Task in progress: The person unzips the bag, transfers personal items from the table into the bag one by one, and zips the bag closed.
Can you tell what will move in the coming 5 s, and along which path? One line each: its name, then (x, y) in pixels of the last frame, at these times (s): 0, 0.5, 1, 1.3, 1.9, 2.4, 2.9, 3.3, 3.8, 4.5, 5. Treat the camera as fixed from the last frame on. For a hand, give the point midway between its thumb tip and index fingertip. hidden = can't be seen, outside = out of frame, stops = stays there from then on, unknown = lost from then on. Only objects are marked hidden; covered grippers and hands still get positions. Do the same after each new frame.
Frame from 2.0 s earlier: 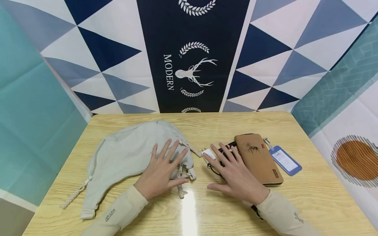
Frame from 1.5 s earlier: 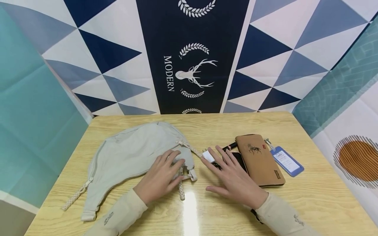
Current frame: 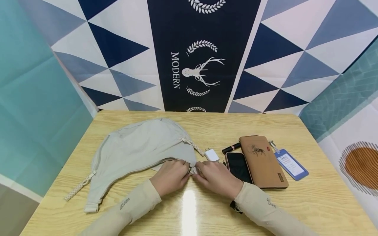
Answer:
light gray sling bag: (142, 147) (144, 147) (144, 147) (145, 147) (147, 147) (148, 147) (147, 147) (147, 148) (146, 148) (149, 149) (150, 150)
left hand: (194, 174) (192, 170) (193, 168) (189, 166) (183, 167) (179, 168) (174, 167) (167, 167) (161, 167) (151, 165) (141, 167)

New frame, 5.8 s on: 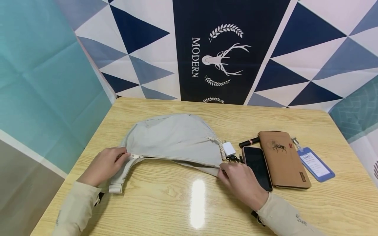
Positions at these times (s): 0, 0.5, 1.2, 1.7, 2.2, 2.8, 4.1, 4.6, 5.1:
left hand: (133, 159) (129, 162) (124, 161) (123, 160) (117, 157) (127, 161) (167, 160) (169, 155) (167, 149)
right hand: (229, 173) (230, 172) (231, 173) (230, 172) (230, 172) (229, 171) (227, 166) (228, 164) (224, 162)

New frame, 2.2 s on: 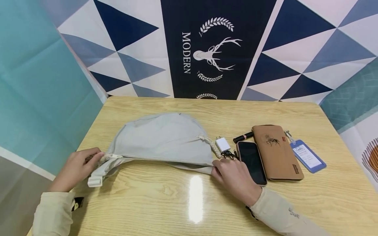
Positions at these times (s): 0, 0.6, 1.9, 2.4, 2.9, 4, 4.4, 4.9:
light gray sling bag: (160, 140) (162, 141) (163, 139) (163, 137) (165, 135) (170, 138) stops
left hand: (109, 158) (119, 162) (161, 159) (163, 154) (160, 148) (161, 129) (158, 127) (153, 126)
right hand: (224, 169) (224, 167) (222, 162) (223, 160) (218, 158) (178, 167) (178, 171) (180, 171)

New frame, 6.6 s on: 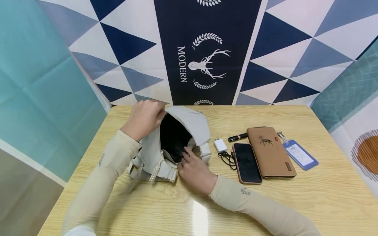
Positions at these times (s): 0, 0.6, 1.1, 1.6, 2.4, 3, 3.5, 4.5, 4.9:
light gray sling bag: (170, 141) (167, 142) (163, 138) (160, 135) (153, 129) (156, 132) (159, 136) (161, 140) (161, 142)
brown leather wallet: (271, 152) (271, 152) (271, 152) (266, 151) (266, 150) (262, 146) (208, 161) (179, 139) (180, 148)
left hand: (168, 113) (168, 118) (162, 112) (158, 108) (154, 94) (161, 98) (167, 103) (174, 112) (175, 114)
right hand: (188, 169) (209, 177) (265, 153) (276, 154) (271, 153) (269, 150) (222, 169) (186, 140) (187, 150)

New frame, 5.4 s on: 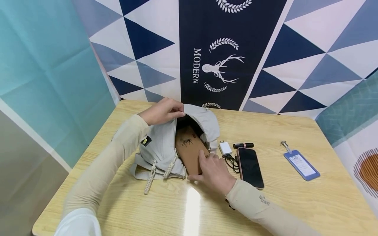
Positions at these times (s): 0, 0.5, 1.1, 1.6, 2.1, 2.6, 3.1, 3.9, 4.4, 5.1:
brown leather wallet: (191, 151) (189, 143) (185, 139) (188, 140) (185, 141) stops
blue ID card holder: (302, 165) (302, 165) (302, 165) (302, 165) (302, 165) (302, 165) (302, 165) (302, 165) (302, 165) (293, 158)
right hand: (202, 170) (199, 155) (190, 142) (194, 163) (210, 146) (220, 141) (222, 145) (253, 152) (254, 151) (298, 162)

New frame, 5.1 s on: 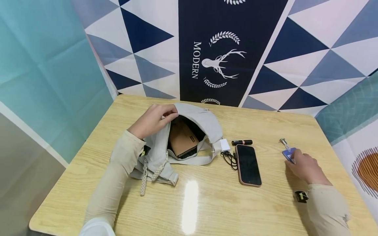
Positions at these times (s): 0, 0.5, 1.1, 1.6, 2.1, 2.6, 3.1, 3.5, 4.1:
blue ID card holder: (292, 156) (294, 166) (280, 158) (263, 154) (229, 155) (187, 146) (179, 146) (184, 150) (184, 148)
right hand: (298, 160) (298, 161) (285, 153) (270, 152) (239, 157) (196, 150) (187, 149) (194, 166) (193, 169)

